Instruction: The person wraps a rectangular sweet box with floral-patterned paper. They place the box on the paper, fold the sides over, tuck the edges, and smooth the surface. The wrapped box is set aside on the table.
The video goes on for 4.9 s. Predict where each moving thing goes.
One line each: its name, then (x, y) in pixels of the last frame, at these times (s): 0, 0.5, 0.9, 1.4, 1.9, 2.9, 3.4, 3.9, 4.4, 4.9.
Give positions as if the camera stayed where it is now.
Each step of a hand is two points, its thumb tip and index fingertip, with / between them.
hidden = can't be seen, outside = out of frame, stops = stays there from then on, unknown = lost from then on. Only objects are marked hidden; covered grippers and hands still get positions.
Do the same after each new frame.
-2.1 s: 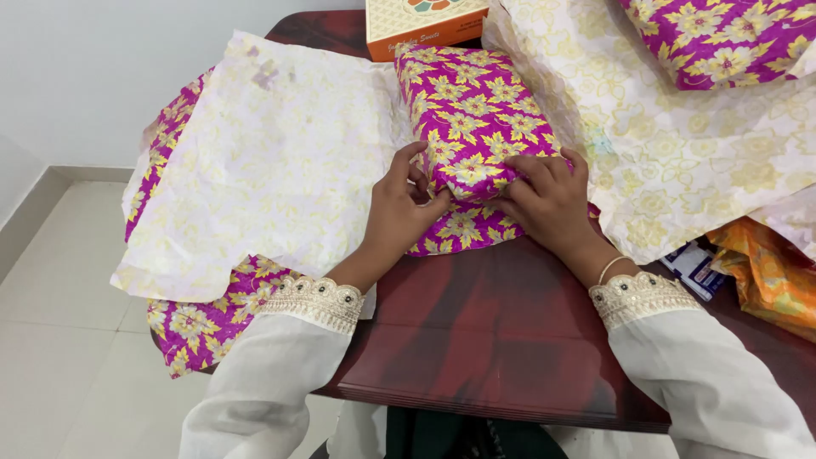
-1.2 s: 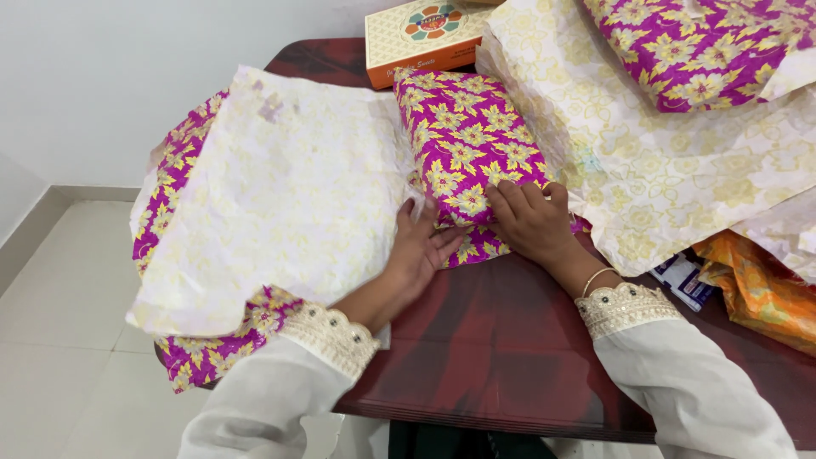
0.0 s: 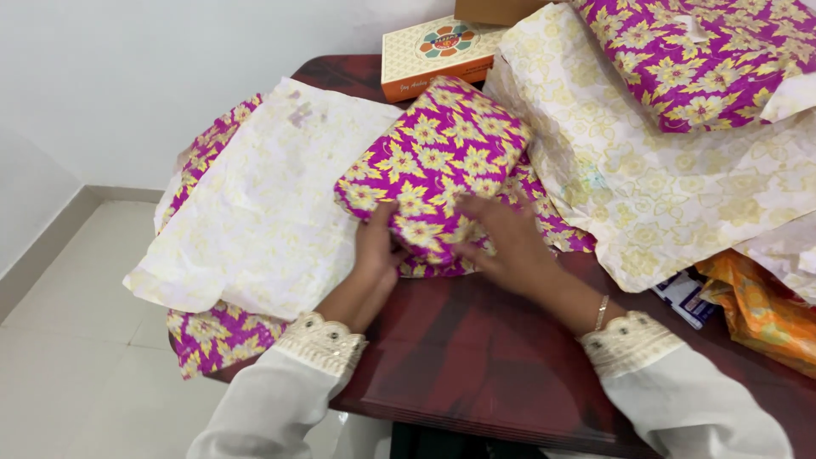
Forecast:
box wrapped in purple floral paper: (435, 166) (480, 204) (499, 198) outside outside outside outside outside stops
orange floral wrapping paper sheet with pale back: (644, 166) (644, 166) (644, 166) (644, 166) (644, 166) (644, 166) (644, 166) (644, 166) (644, 166) (670, 168)
left hand: (392, 207)/(390, 203) (399, 214)/(412, 207) (398, 209)/(415, 198) (781, 250)/(793, 257) outside outside outside (536, 197)/(531, 175) (503, 230)/(490, 203) (502, 229)/(492, 203)
right hand: (457, 249)/(461, 206) (577, 163)/(566, 147) (608, 168)/(585, 159) outside outside outside outside (521, 220)/(535, 176) (533, 184)/(554, 148) (574, 171)/(580, 156)

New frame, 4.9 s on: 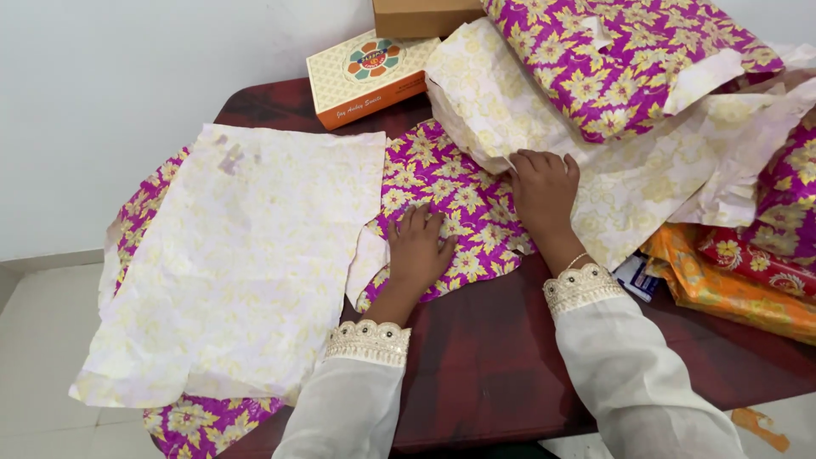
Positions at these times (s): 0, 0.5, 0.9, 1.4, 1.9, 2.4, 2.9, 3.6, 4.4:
purple floral wrapping paper sheet: (599, 61) (600, 61) (516, 145) (463, 174) (404, 207) (385, 229) (346, 230) (329, 216) (364, 215)
orange floral wrapping paper sheet with pale back: (593, 166) (577, 147) (577, 147) (577, 147) (577, 147) (577, 147) (577, 147) (575, 118) (674, 40)
left hand: (454, 239)/(440, 215) (454, 240)/(441, 215) (352, 188)/(367, 178) (352, 206)/(342, 180) (286, 201)/(275, 192) (301, 191)/(237, 158) (488, 257)/(413, 200) (414, 212)/(396, 191) (496, 264)/(486, 235)
right hand: (510, 172)/(513, 157) (594, 125)/(652, 108) (408, 266)/(392, 243) (477, 188)/(499, 146) (535, 186)/(544, 166) (495, 209)/(515, 172) (435, 217)/(426, 194) (520, 154)/(526, 146) (580, 27)/(589, 11)

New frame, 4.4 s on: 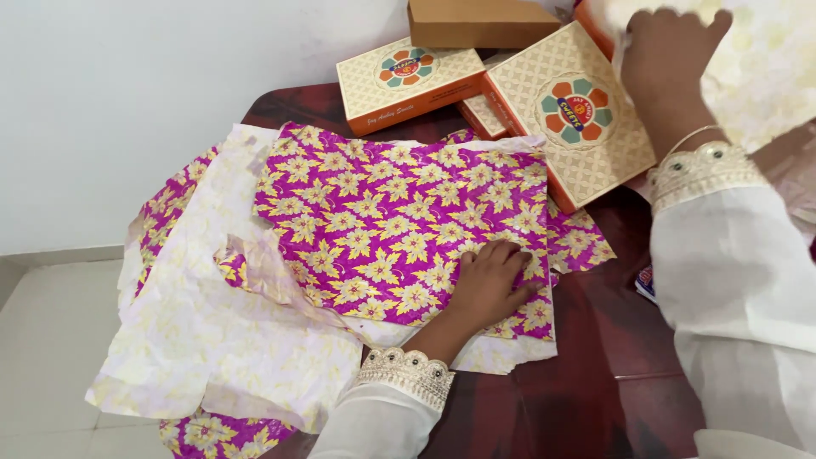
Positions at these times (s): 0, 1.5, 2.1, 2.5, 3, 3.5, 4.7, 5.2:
purple floral wrapping paper sheet: (405, 236) (412, 246) (367, 267) (367, 267) (367, 267) (367, 267) (425, 272) (478, 250)
orange floral wrapping paper sheet with pale back: (739, 64) (685, 108) (589, 197) (544, 167) (552, 89) (798, 38) (672, 142) (672, 142)
cream and orange sweet box: (574, 115) (605, 148) (431, 221) (422, 198) (434, 189) (435, 191) (362, 166) (366, 158)
left hand: (538, 289)/(527, 258) (528, 287)/(523, 259) (430, 217)/(413, 214) (389, 212)/(377, 207) (392, 213)/(390, 203) (400, 214)/(386, 209) (317, 214)/(331, 188) (310, 210)/(327, 178)
right hand: (631, 47)/(641, 31) (615, 181)/(619, 170) (482, 285)/(482, 261) (535, 253)/(544, 191) (592, 76)/(598, 69) (758, 76)/(734, 61) (521, 229)/(528, 188) (580, 185)/(593, 145)

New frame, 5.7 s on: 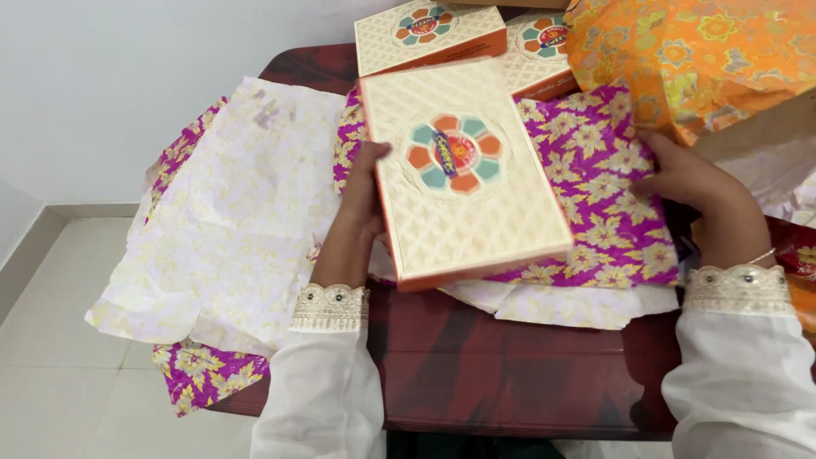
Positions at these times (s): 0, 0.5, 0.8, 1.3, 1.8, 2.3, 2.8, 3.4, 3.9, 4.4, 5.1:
purple floral wrapping paper sheet: (567, 204) (398, 215) (423, 216) (397, 216) (386, 220) (394, 225) (560, 219) (565, 219) stops
cream and orange sweet box: (459, 166) (497, 183) (508, 183) (482, 192) (466, 201) (468, 206) (482, 207) stops
left hand: (384, 145)/(413, 140) (418, 157)/(420, 159) (354, 162)/(317, 161) (373, 197)/(370, 187) (376, 197)/(382, 182) (393, 178)/(395, 146) (395, 143)/(424, 137) (437, 159)/(450, 151) (472, 214)/(461, 177) stops
right hand: (630, 188)/(625, 135) (544, 179)/(541, 171) (550, 177)/(546, 176) (529, 181)/(525, 186) (512, 187)/(510, 188) (508, 195)/(534, 207) (417, 327)/(412, 257) (459, 308)/(443, 245) (460, 349)/(479, 323) (449, 336)/(443, 327) (454, 346)/(445, 335)

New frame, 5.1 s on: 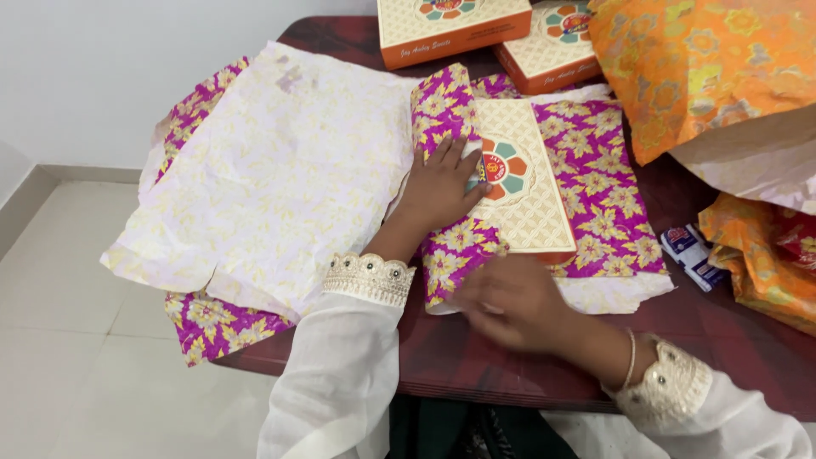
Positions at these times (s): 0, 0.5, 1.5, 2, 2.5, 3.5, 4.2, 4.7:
purple floral wrapping paper sheet: (583, 198) (591, 165) (476, 253) (477, 252) (477, 254) (476, 249) (573, 204) (507, 237)
left hand: (485, 189)/(475, 150) (495, 198)/(475, 153) (492, 198)/(476, 154) (493, 197)/(475, 153) (493, 197)/(477, 154) (493, 195)/(485, 155) (492, 199)/(487, 161) (492, 200)/(488, 162)
right hand: (467, 310)/(460, 298) (452, 128)/(461, 99) (461, 64)/(475, 64) (455, 67)/(467, 58) (461, 78)/(465, 49) (460, 125)/(460, 98) (612, 195)/(614, 199) (533, 196)/(524, 157)

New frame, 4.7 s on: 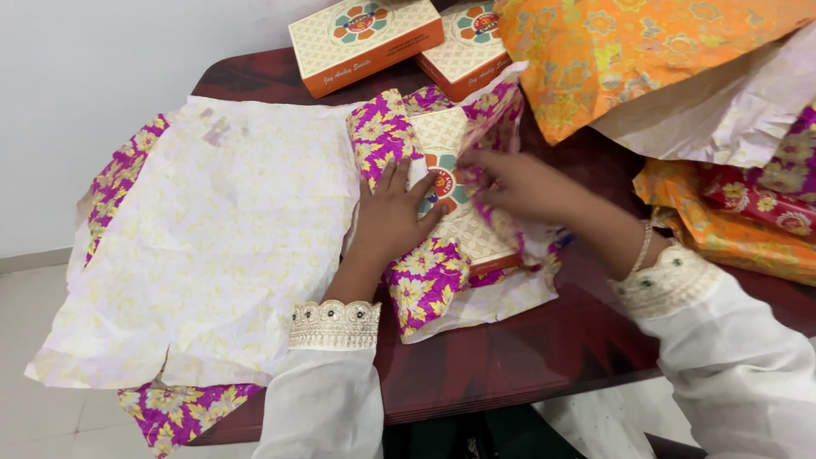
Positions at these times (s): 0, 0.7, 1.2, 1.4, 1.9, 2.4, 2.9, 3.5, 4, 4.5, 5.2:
purple floral wrapping paper sheet: (465, 242) (523, 200) (455, 233) (459, 228) (461, 222) (455, 220) (456, 213) (465, 226) (473, 223) (471, 253) (435, 246)
left hand: (443, 210)/(433, 173) (445, 209)/(434, 172) (442, 214)/(432, 176) (442, 214)/(425, 166) (439, 213)/(433, 178) (438, 215)/(432, 182) (436, 215)/(432, 182) (445, 217)/(430, 168) (438, 213)/(434, 166) (437, 211)/(440, 176) (360, 168)/(360, 161)
right hand: (481, 199)/(465, 163) (599, 174)/(585, 163) (454, 233)/(452, 187) (449, 205)/(435, 176) (501, 130)/(489, 128) (455, 95)/(450, 101) (443, 96)/(447, 91) (456, 218)/(449, 168) (491, 236)/(460, 186) (570, 174)/(576, 142) (476, 183)/(486, 188)

